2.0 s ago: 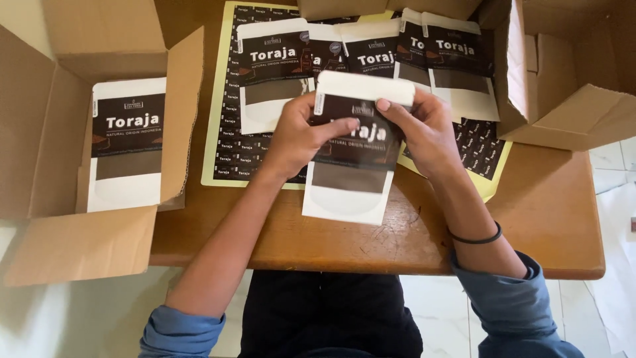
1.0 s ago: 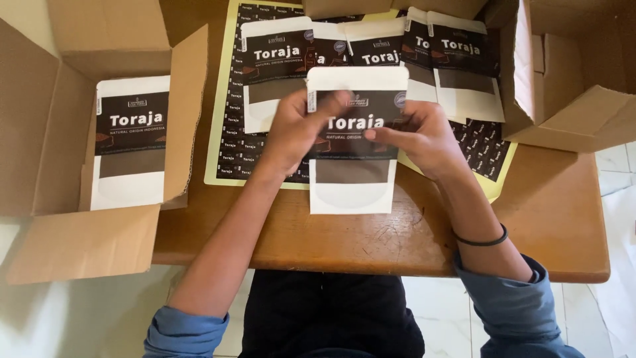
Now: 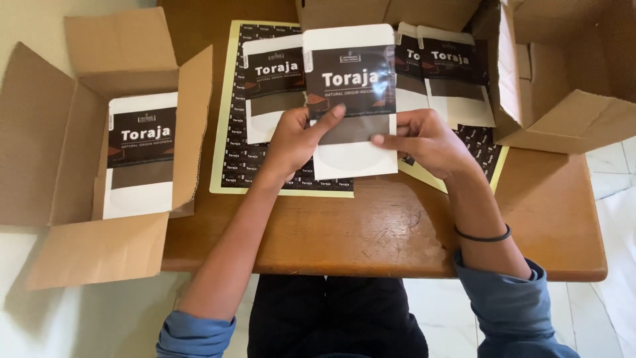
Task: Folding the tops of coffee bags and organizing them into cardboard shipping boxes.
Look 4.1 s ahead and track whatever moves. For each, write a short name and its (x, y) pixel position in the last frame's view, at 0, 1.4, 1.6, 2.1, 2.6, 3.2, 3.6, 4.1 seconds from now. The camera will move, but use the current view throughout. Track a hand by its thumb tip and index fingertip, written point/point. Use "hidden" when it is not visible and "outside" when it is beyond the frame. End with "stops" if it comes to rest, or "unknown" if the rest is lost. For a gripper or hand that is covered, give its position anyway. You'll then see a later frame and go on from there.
white and brown Toraja coffee pouch: (352, 102) (359, 50) (364, 55) (365, 72) (357, 81) (359, 89) (360, 96) (364, 98)
left hand: (335, 113)/(333, 124) (347, 120)/(340, 103) (351, 117)/(342, 108) (357, 125)/(345, 108) (362, 131)/(354, 112) (357, 128)/(349, 113) (358, 129)/(350, 115) (357, 122)/(354, 117)
right hand: (381, 143)/(374, 132) (376, 129)/(381, 90) (368, 124)/(376, 101) (360, 127)/(366, 110) (364, 123)/(372, 103) (363, 124)/(368, 106) (361, 124)/(368, 110) (367, 113)/(371, 106)

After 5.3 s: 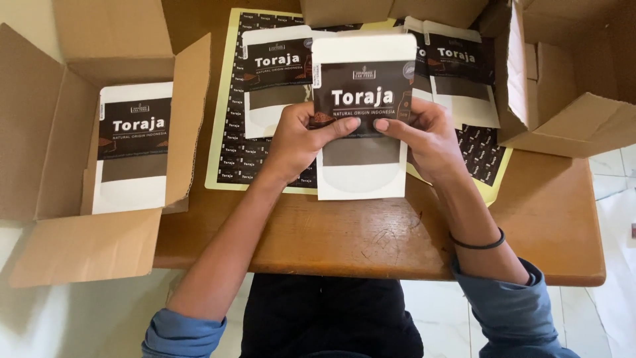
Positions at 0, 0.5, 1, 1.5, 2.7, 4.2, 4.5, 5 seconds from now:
white and brown Toraja coffee pouch: (363, 117) (362, 130) (362, 143) (362, 148) (363, 168) (360, 174) (358, 169) (360, 152)
left hand: (361, 121)/(352, 120) (360, 119)/(352, 123) (360, 121)/(349, 124) (354, 114)/(348, 112) (365, 121)/(356, 124) (346, 100)/(345, 134) (363, 139)/(352, 118) (353, 109)/(344, 109)
right hand: (372, 119)/(376, 110) (376, 120)/(380, 110) (372, 125)/(378, 110) (376, 116)/(376, 111) (364, 119)/(372, 115) (385, 106)/(380, 119) (368, 132)/(378, 104) (361, 126)/(370, 116)

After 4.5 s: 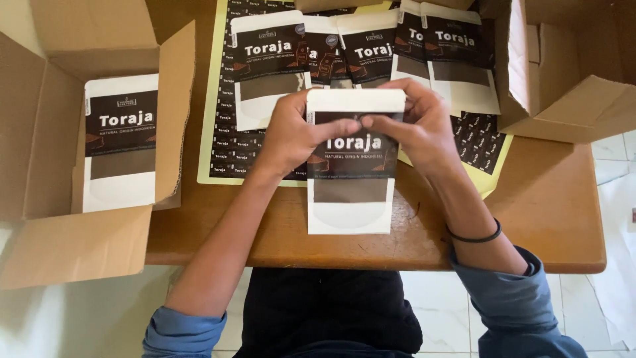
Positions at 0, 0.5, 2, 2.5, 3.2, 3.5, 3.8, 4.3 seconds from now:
white and brown Toraja coffee pouch: (353, 161) (355, 143) (359, 100) (352, 81) (365, 51) (359, 51) (357, 47) (358, 40)
left hand: (357, 131)/(346, 108) (346, 99)/(338, 98) (363, 109)/(350, 117) (360, 118)/(352, 108) (360, 121)/(354, 108) (358, 119)/(354, 109) (361, 128)/(356, 114) (343, 121)/(337, 103)
right hand: (363, 122)/(373, 93) (355, 117)/(365, 105) (357, 109)/(362, 107) (356, 118)/(356, 112) (369, 124)/(372, 111) (364, 132)/(361, 117) (364, 129)/(360, 115) (374, 113)/(369, 99)

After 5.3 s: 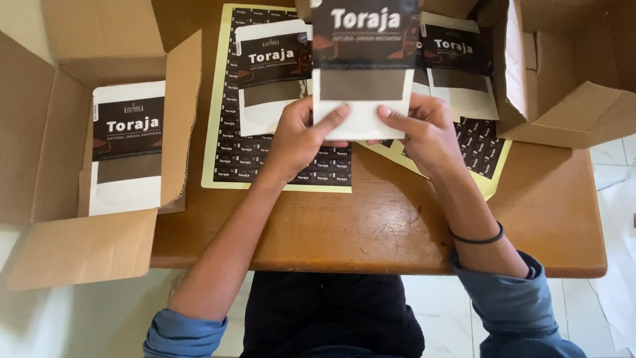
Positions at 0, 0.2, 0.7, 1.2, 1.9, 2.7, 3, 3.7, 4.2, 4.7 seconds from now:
white and brown Toraja coffee pouch: (364, 48) (354, 58) (359, 62) (360, 65) (365, 67) (356, 95) (344, 95) (369, 85) (359, 95) (361, 117)
left hand: (347, 110)/(345, 108) (361, 120)/(354, 113) (356, 117)/(353, 112) (359, 110)/(355, 112) (324, 96)/(334, 114) (354, 111)/(351, 72) (313, 89)/(362, 83) (362, 122)/(346, 98) (358, 116)/(343, 105) (359, 120)/(341, 123)
right hand: (376, 112)/(373, 104) (363, 118)/(366, 107) (365, 116)/(368, 109) (373, 110)/(372, 109) (406, 86)/(395, 93) (364, 132)/(352, 100) (359, 124)/(382, 70) (387, 92)/(396, 84) (367, 117)/(374, 101) (364, 114)/(375, 106)

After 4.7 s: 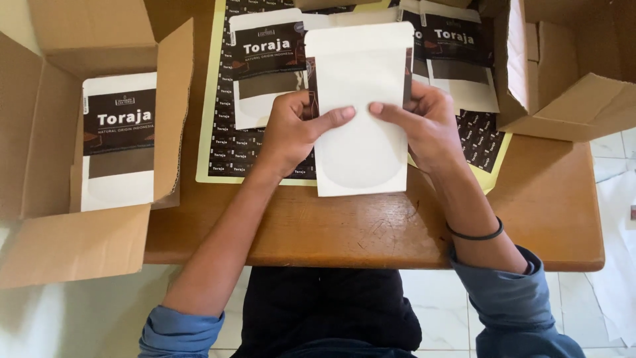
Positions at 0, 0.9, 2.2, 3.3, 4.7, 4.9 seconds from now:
white and brown Toraja coffee pouch: (360, 109) (356, 138) (362, 53) (347, 5) (334, 98) (297, 102)
left hand: (357, 113)/(339, 116) (350, 111)/(325, 134) (345, 106)/(344, 117) (324, 91)/(314, 87) (299, 125)/(287, 93) (294, 170)/(242, 98)
right hand: (362, 106)/(373, 98) (357, 109)/(363, 108) (368, 122)/(379, 119) (425, 67)/(410, 87) (367, 136)/(365, 138) (348, 169)/(349, 174)

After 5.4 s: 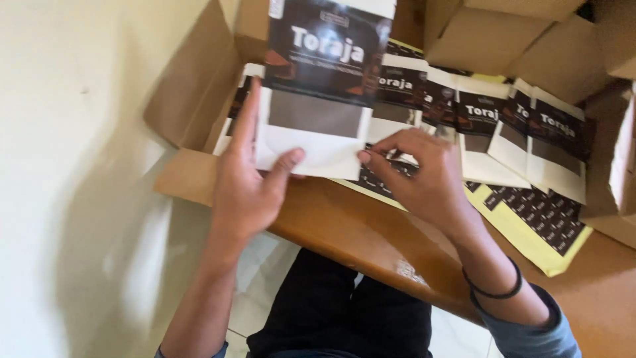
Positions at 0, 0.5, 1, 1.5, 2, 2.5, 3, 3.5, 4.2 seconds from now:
white and brown Toraja coffee pouch: (320, 82) (251, 87) (263, 111) (266, 114) (255, 110) (256, 111) (313, 129) (419, 184) (435, 182)
open cardboard box with coffee pouches: (260, 111) (260, 111) (260, 111) (260, 111) (260, 111) (259, 112) (319, 131) (430, 187) (434, 190)
left hand: (304, 147)/(252, 80) (228, 128)/(195, 85) (253, 142)/(220, 103) (258, 140)/(234, 128) (279, 140)/(255, 131) (212, 140)/(144, 108) (214, 162)/(200, 134) (333, 202)/(328, 160) (361, 268)/(329, 172)
right hand: (361, 156)/(369, 155) (283, 183)/(287, 148) (294, 175)/(296, 153) (306, 173)/(298, 158) (308, 168)/(303, 158) (335, 149)/(325, 147) (448, 182)/(444, 168) (560, 270)/(544, 260) (527, 284)/(564, 244)

